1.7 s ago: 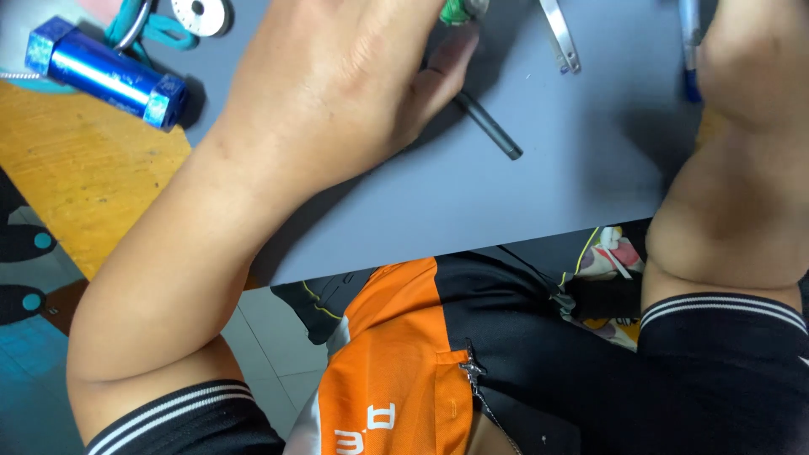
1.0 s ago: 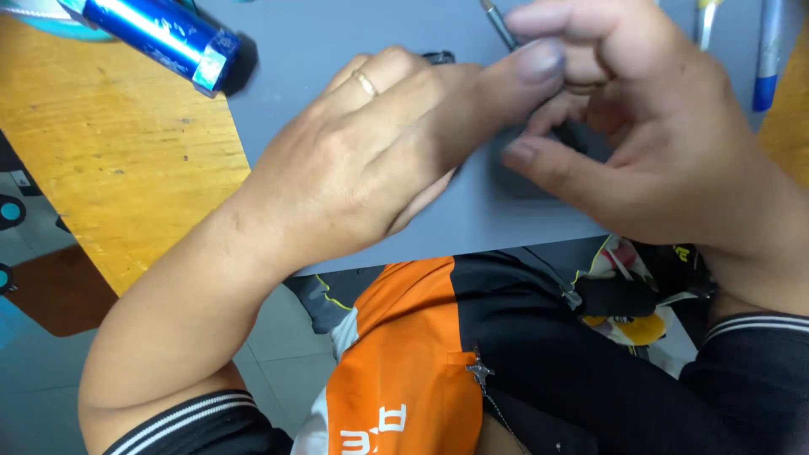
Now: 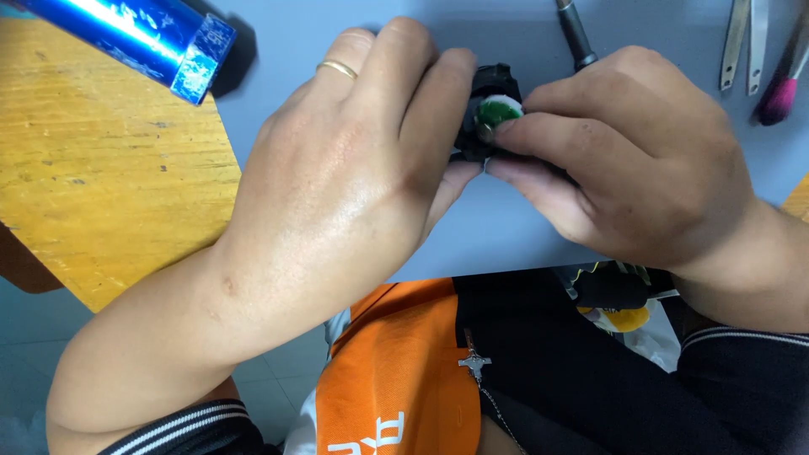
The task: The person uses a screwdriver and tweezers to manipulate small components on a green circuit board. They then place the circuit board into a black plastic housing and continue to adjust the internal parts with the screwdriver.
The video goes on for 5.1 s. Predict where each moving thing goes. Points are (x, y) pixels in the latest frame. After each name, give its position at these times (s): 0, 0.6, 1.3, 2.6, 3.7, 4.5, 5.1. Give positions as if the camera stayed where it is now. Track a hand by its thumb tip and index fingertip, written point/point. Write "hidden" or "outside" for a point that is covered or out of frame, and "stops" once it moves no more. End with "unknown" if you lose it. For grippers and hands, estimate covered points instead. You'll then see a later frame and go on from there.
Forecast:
round green circuit board: (498, 118) (507, 103) (491, 113) (496, 112) stops
black plastic watch housing: (488, 114) (494, 109) (489, 105) (492, 108) (503, 105) (503, 106) (498, 111)
left hand: (475, 151)/(440, 95) (488, 160)/(458, 62) (500, 150)/(465, 45) (480, 158)/(472, 43) (504, 141)/(472, 45) (510, 144)/(475, 47) (498, 148)/(471, 54)
right hand: (491, 159)/(505, 131) (497, 127)/(522, 99) (504, 138)/(509, 94) (502, 121)/(519, 88) (497, 134)/(536, 79) (494, 128)/(508, 109) (490, 124)/(502, 107)

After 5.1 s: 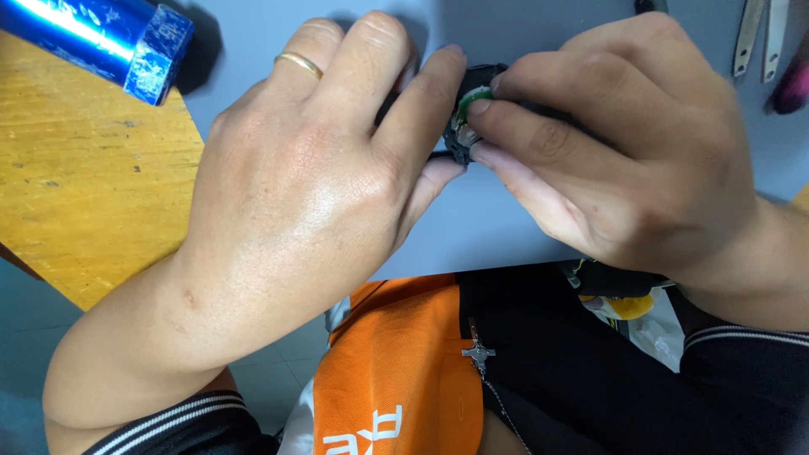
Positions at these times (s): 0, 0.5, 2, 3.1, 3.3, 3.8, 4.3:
round green circuit board: (477, 115) (474, 120) (483, 127) (504, 112) stops
black plastic watch housing: (474, 114) (471, 116) (487, 121) (505, 102) stops
dark gray precision screwdriver: (650, 8) (650, 8) hidden (803, 99) (793, 82) (757, 129) (749, 140)
left hand: (476, 153)/(442, 51) (462, 157)/(437, 51) (446, 128)/(480, 117) (489, 120)/(487, 116) (488, 115)/(495, 114) (496, 122)/(481, 119) (495, 119)/(481, 120)
right hand: (468, 127)/(479, 109) (467, 126)/(485, 116) (631, 42)/outside (681, 94)/(590, 76) (646, 71)/(590, 91) (580, 108)/(556, 103) (597, 120)/(565, 111)

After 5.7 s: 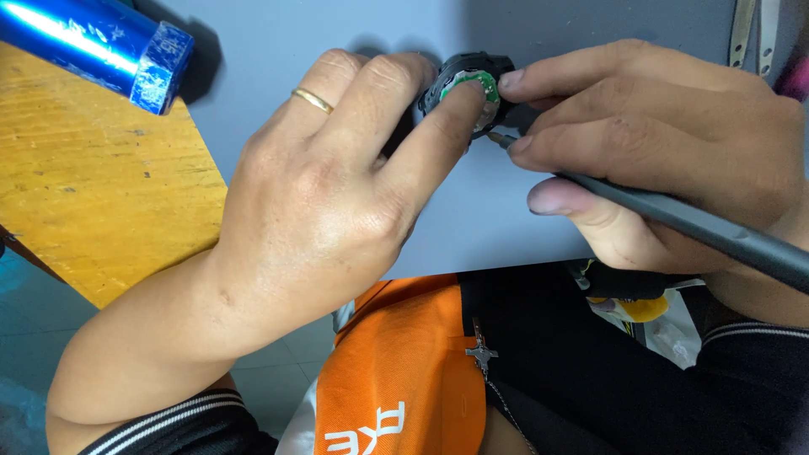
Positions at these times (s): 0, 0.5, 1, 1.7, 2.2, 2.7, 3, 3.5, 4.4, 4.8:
round green circuit board: (470, 99) (470, 105) (462, 100) (467, 95) (464, 98) (481, 102) (478, 101) (469, 116) (484, 154) (515, 121)
black plastic watch housing: (468, 92) (468, 98) (461, 95) (465, 93) (464, 97) (480, 97) (479, 97) (476, 113) (484, 150) (518, 117)
dark gray precision screwdriver: (657, 209) (570, 284) (638, 265) (670, 192) (670, 169) (682, 165) (679, 193) (603, 262) (704, 258) outside
left hand: (424, 95)/(467, 82) (435, 102)/(467, 86) (434, 107)/(478, 85) (455, 101)/(474, 78) (459, 105)/(466, 82) (484, 138)/(473, 98) (463, 120)/(475, 94) (476, 141)/(479, 110) (504, 187)/(487, 128) (490, 193)/(484, 117)
right hand: (530, 187)/(521, 162) (493, 216)/(501, 181) (517, 209)/(507, 167) (548, 189)/(525, 150) (556, 183)/(537, 143) (554, 181)/(543, 144) (526, 186)/(519, 150) (523, 215)/(518, 186) (584, 219)/(557, 195) (679, 130)/(625, 120)

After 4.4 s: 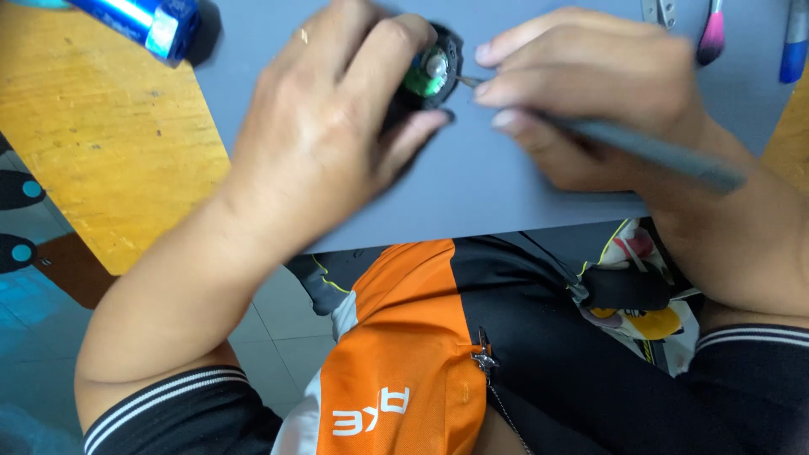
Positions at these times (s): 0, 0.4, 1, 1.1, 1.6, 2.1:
round green circuit board: (427, 72) (448, 40) (473, 51) stops
black plastic watch housing: (427, 68) (450, 36) (476, 46) stops
dark gray precision screwdriver: (603, 131) (669, 10) (647, 23) (640, 22) (628, 27) (615, 38)
left hand: (449, 105)/(421, 38) (436, 107)/(420, 33) (492, 73)/(479, 43) (491, 68)/(478, 45) (487, 66)/(480, 40) (479, 66)/(474, 36)
right hand: (501, 105)/(486, 99) (558, 17)/(532, 30) (552, 26)/(529, 31) (548, 27)/(527, 33) (540, 36)/(519, 34) (534, 47)/(513, 42)

